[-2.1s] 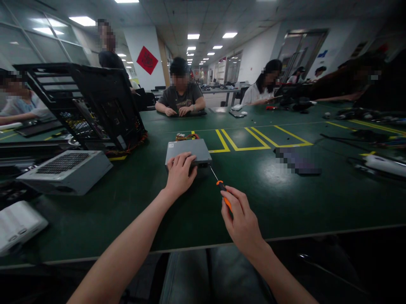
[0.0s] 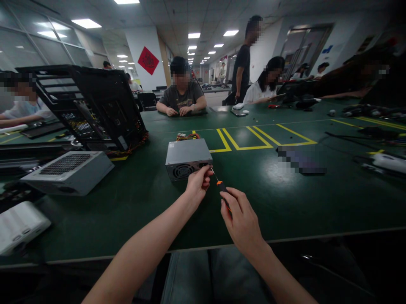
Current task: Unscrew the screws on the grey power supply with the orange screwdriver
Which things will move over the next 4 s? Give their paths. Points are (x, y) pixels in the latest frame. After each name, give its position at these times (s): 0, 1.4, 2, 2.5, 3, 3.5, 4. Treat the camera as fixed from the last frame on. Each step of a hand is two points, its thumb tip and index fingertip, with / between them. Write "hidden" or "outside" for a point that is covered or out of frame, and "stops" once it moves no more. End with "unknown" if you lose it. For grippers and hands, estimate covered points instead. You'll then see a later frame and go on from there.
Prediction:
left hand: (209, 166)/(212, 167) (184, 155)/(180, 145) (178, 157)/(168, 147) (178, 157)/(169, 147) (178, 157)/(173, 147) (200, 169)/(202, 158) (200, 170)/(202, 158)

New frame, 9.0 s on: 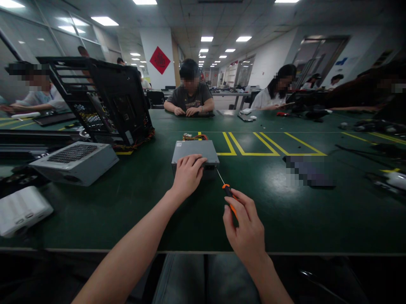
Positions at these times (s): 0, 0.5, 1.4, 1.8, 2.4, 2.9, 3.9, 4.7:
left hand: (201, 168)/(208, 160) (201, 168)/(207, 160) (201, 167)/(207, 160) (201, 168)/(207, 159) (202, 178)/(215, 170) stops

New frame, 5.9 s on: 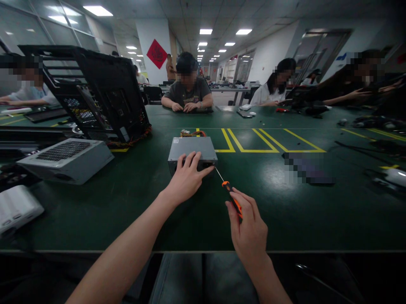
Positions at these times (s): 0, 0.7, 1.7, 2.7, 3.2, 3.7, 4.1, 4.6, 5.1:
left hand: (199, 176)/(214, 166) (200, 176)/(213, 166) (210, 165)/(206, 154) (211, 167)/(206, 155) (211, 166)/(205, 155) (208, 169)/(206, 154) stops

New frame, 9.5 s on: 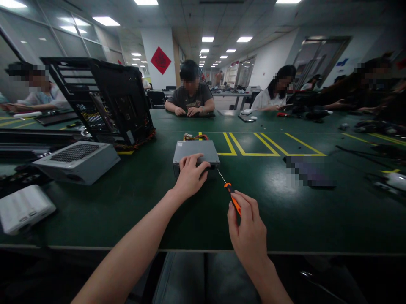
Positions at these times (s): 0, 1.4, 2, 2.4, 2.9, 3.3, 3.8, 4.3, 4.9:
left hand: (205, 172)/(210, 166) (207, 181)/(215, 170) stops
right hand: (232, 207)/(230, 193) (228, 208)/(226, 194) (231, 204)/(229, 190) (232, 204)/(230, 191) (233, 203)/(230, 190) (229, 205)/(229, 193) (227, 201)/(231, 192) (226, 202)/(228, 192) (234, 199)/(235, 195)

